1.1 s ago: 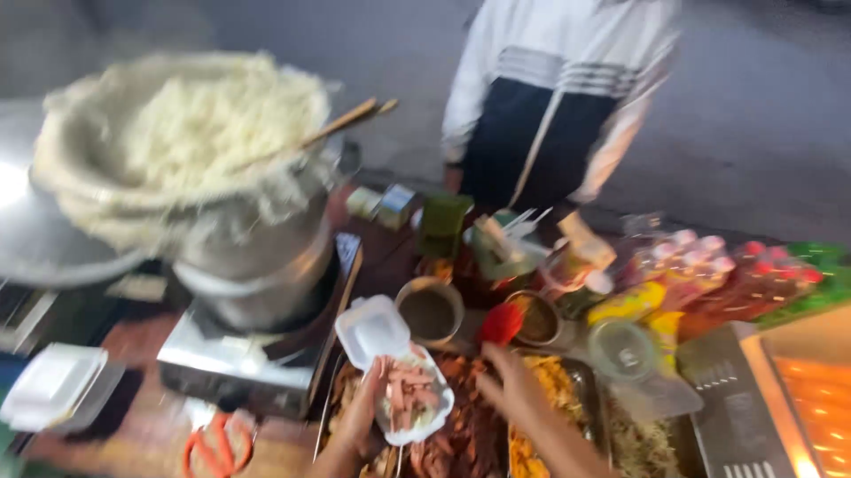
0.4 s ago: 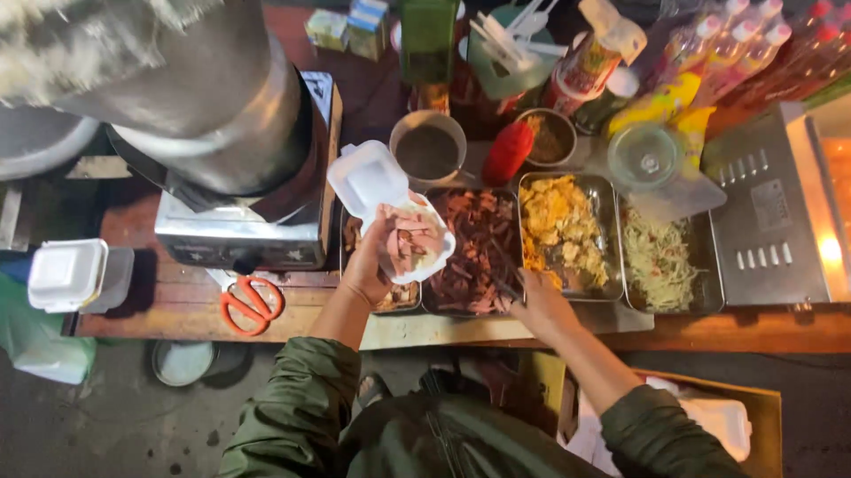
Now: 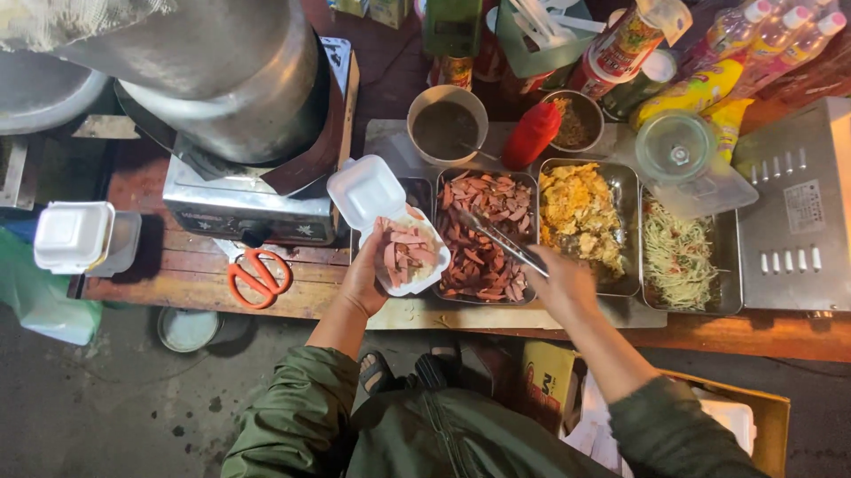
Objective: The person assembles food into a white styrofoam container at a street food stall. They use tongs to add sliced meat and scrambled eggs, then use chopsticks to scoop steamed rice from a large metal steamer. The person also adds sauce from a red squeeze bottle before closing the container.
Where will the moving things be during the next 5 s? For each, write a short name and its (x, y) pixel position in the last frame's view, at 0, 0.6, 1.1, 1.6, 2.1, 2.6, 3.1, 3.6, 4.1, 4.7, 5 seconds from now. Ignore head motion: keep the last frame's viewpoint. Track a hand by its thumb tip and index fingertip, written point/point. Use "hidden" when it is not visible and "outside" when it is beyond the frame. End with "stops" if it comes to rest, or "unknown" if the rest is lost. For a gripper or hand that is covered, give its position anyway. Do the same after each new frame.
white styrofoam clamshell container with rice and sliced meat: (394, 234) (414, 222) (431, 224) (431, 210) (429, 213) (430, 187) (430, 196) (442, 193) (452, 191) (439, 181) (444, 177)
metal tongs with black handles: (505, 243) (535, 252) (557, 259) (555, 245) (631, 205) (634, 192) (637, 180) (640, 167) (569, 261) hidden hidden
left hand: (379, 218)/(403, 228) (396, 208)/(428, 215) (419, 207)/(442, 208) (403, 201)/(433, 197) (400, 203)/(422, 196) (405, 180)/(431, 176) (409, 178)/(424, 180) (450, 52)/(492, 57) (459, 106)/(492, 111) (406, 176)/(437, 174) (414, 165)/(451, 164)
right hand: (522, 273)/(525, 252) (566, 287)/(562, 264) (587, 293)/(582, 269) (586, 284)/(589, 259) (639, 228)/(644, 216) (621, 145)/(636, 154) (620, 145)/(629, 148) (651, 198)/(666, 188) (595, 290)/(603, 273) (518, 283)/(540, 242) (485, 233)/(489, 222)

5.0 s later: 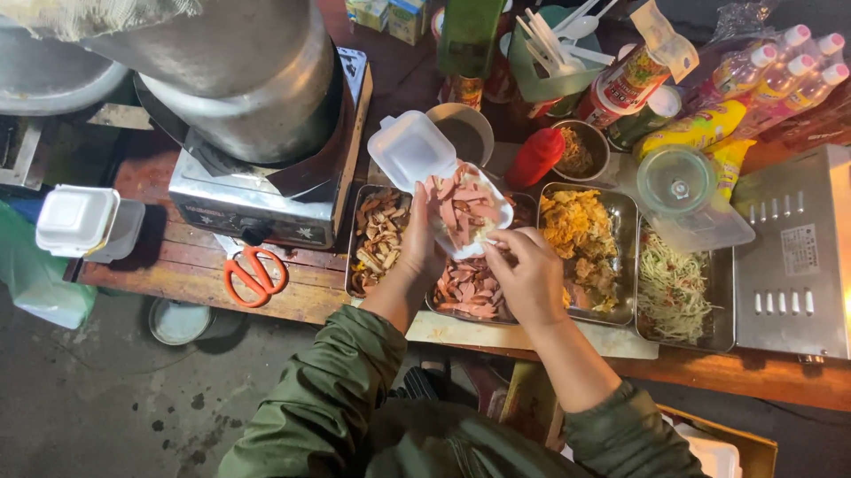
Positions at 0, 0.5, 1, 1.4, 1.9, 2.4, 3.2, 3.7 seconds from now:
white styrofoam clamshell container with rice and sliced meat: (447, 191) (446, 199) (481, 225) (466, 216) (436, 218) (400, 245) (400, 233) (417, 222)
metal tongs with black handles: hidden hidden hidden hidden hidden (517, 264) (524, 270) (547, 254)
left hand: (418, 177)/(454, 179) (413, 181)/(442, 185) (440, 195)/(466, 204) (421, 195)/(452, 202) (396, 201)/(428, 208) (365, 232)/(391, 234) (369, 221)/(398, 218) (381, 207)/(418, 204)
right hand: (483, 249)/(488, 239) (508, 244)/(511, 241) (520, 200)/(499, 189) (516, 205)/(488, 195) (535, 243)/(530, 227) (516, 290)/(528, 260) (564, 303)/(558, 285) (568, 306)/(568, 282)

